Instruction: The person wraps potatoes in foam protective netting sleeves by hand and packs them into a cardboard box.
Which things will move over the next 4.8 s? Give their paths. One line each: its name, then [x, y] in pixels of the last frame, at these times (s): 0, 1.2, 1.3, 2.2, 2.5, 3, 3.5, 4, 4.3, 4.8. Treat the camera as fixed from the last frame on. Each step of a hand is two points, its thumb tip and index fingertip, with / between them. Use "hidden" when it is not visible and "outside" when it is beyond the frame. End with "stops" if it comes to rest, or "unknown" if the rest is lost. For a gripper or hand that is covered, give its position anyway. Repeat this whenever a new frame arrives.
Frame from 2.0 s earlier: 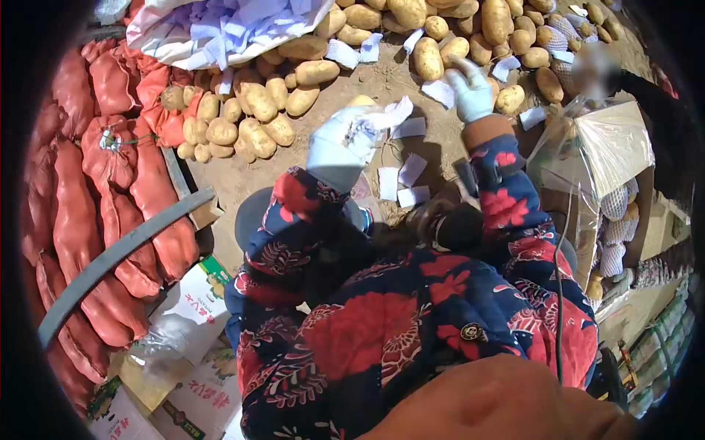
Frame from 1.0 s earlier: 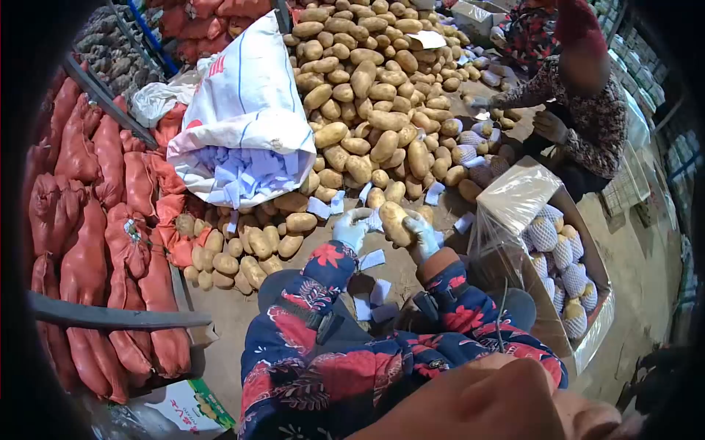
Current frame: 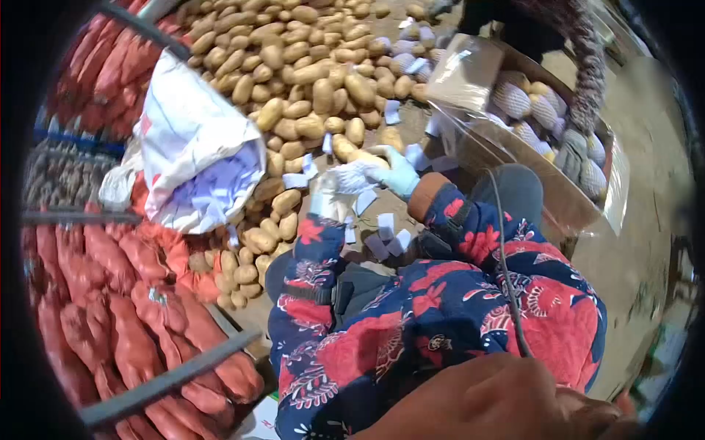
yellow potato: [365, 165] [508, 104] stops
white foam net sleeve: [351, 177] [509, 105] stops
large yellow potato: [391, 140] [391, 140] [391, 140] [391, 140] [388, 143] [399, 136] [369, 152] [359, 180] [350, 183] [387, 196]
white foam net sleeve: hidden [394, 160] [394, 160] [347, 209] [344, 198] [336, 196] [330, 177] [321, 189] [336, 192] [367, 188]
left hand: [338, 170]/[346, 161] [314, 180]/[324, 180] [316, 180]/[327, 178] [336, 193]/[336, 190] [324, 188]/[324, 189] [319, 184]/[316, 184] [316, 180]/[308, 171] [311, 184]/[313, 181] [329, 191]/[327, 184] [334, 176]/[342, 171]
right hand: [365, 171]/[370, 149] [453, 127]/[447, 107] [402, 152]/[399, 137] [354, 189]/[346, 188] [382, 151]/[384, 142] [392, 147]/[402, 126] [383, 134]/[366, 142] [364, 174]/[356, 162] [339, 210]/[353, 164] [399, 187]/[367, 169]

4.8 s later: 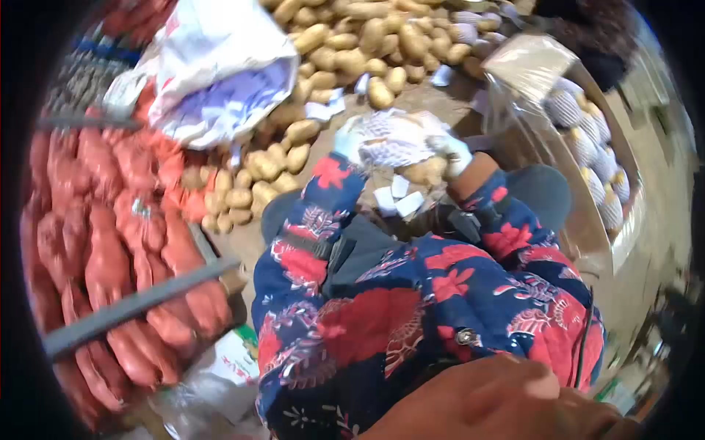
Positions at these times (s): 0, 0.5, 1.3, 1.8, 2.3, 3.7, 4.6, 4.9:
large yellow potato: [410, 152] [553, 96] [528, 103] hidden hidden hidden hidden hidden
white foam net sleeve: [391, 139] [555, 101] [529, 105] hidden hidden hidden hidden hidden
large potato in foam netting: [401, 131] [401, 131] [401, 131] [401, 131] [401, 131] [380, 120] [476, 115] [576, 90]
white foam net sleeve: [400, 186] [400, 186] [400, 186] [380, 181] [335, 157] [335, 139] [396, 150] [389, 151]
left hand: [357, 119]/[365, 116] [404, 150]/[409, 154] [312, 127]/[322, 127] [307, 131]/[315, 129] [333, 147]/[328, 144] [316, 133]/[323, 129] [397, 148]/[395, 139] [388, 155]/[390, 141]
right hand: [435, 141]/[401, 117] [563, 112]/[568, 76] [434, 110]/[433, 101] [390, 189]/[385, 185] [346, 153]/[339, 149] [411, 88]/[369, 96] [486, 110]/[482, 86] [574, 92]/[585, 69]

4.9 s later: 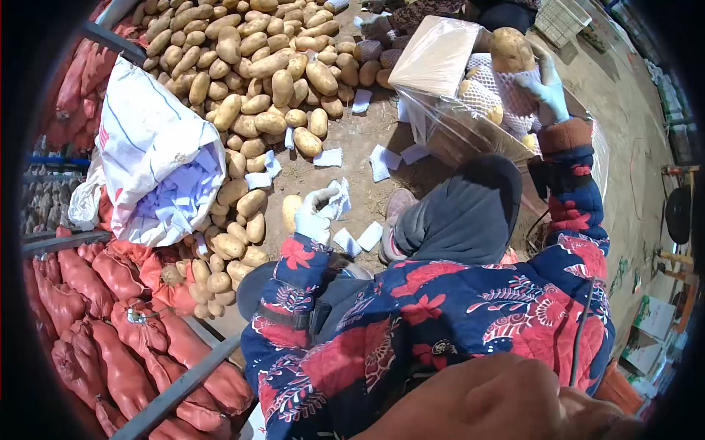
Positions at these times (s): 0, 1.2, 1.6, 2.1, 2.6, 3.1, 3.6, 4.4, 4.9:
large potato in foam netting: [514, 71] [493, 98] stops
white foam net sleeve: [337, 198] [257, 219] [258, 202] [283, 177] [323, 189] [510, 40] [499, 46] stops
oblong yellow potato: [307, 141] [302, 140] [316, 161] [290, 160] [338, 192] [503, 37] [495, 43] stops
white foam net sleeve: [327, 157] [327, 157] [327, 157] [327, 157] [327, 157] [327, 157] [327, 157] [331, 164] [343, 170]
left hand: [337, 203]/[335, 188] [244, 218]/[243, 208] [250, 205]/[245, 190] [283, 174]/[266, 165] [290, 165]/[310, 161] [336, 184]/[344, 186] [334, 183]/[336, 179] [335, 160]/[330, 159] [346, 177]/[332, 176]
right hand: [513, 75]/[519, 43] [301, 152]/[297, 131] [312, 153]/[317, 139] [287, 188]/[293, 146] [362, 179]/[332, 160] [520, 49]/[521, 23] [489, 41]/[489, 20] [368, 181]/[359, 172] [371, 169]/[364, 157]

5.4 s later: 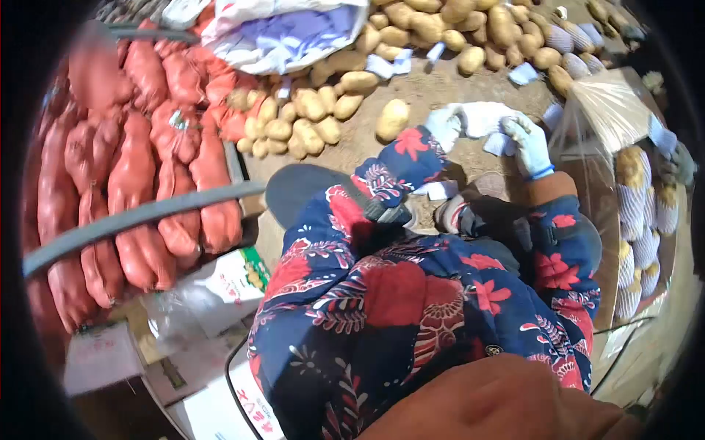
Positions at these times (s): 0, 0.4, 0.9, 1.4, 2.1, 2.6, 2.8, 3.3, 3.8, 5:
white foam net sleeve: [483, 118] [467, 135] [310, 156] [376, 135] [390, 105] [384, 124] [416, 101] [425, 105] [434, 110] [434, 110]
small yellow potato: hidden hidden hidden hidden [350, 105] [387, 114] [411, 103] [419, 107] [426, 110] [426, 110]
oblong yellow potato: [312, 103] [312, 103] [312, 103] [312, 103] [312, 103] [312, 103] [312, 103] [312, 103] [312, 103] [390, 110]
white foam net sleeve: [380, 67] [380, 67] [380, 67] [380, 67] [380, 67] [380, 67] [380, 67] [393, 94] [395, 124] [389, 126]
left hand: [467, 96]/[485, 102] [453, 123]/[449, 109] [313, 107]/[321, 102] [335, 96]/[331, 89] [354, 102]/[355, 104] [381, 100]/[386, 101] [400, 115]/[399, 107] [383, 94]/[382, 93] [372, 105]/[377, 105] [357, 93]/[363, 92]
right hand: [504, 119]/[499, 113] [469, 128]/[462, 119] [282, 162]/[285, 147] [369, 123]/[371, 130] [385, 106]/[392, 96] [380, 102]/[380, 100] [414, 106]/[425, 94] [396, 104]/[399, 85] [391, 119]/[391, 114] [383, 101]/[391, 95]

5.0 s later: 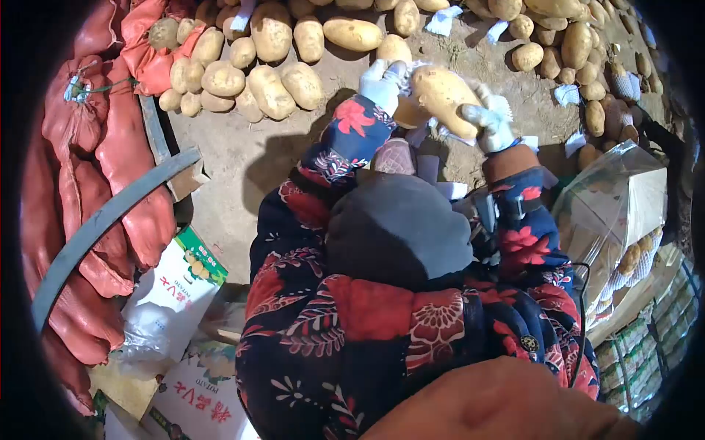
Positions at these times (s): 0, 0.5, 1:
oblong yellow potato: [445, 99] [512, 81] [512, 81]
white foam net sleeve: [441, 123] [518, 82] [518, 82]
left hand: [404, 59]/[413, 60] [425, 155]/[430, 129] [419, 134]/[418, 129]
right hand: [468, 104]/[455, 80] [476, 114]/[477, 105] [470, 126]/[475, 112]

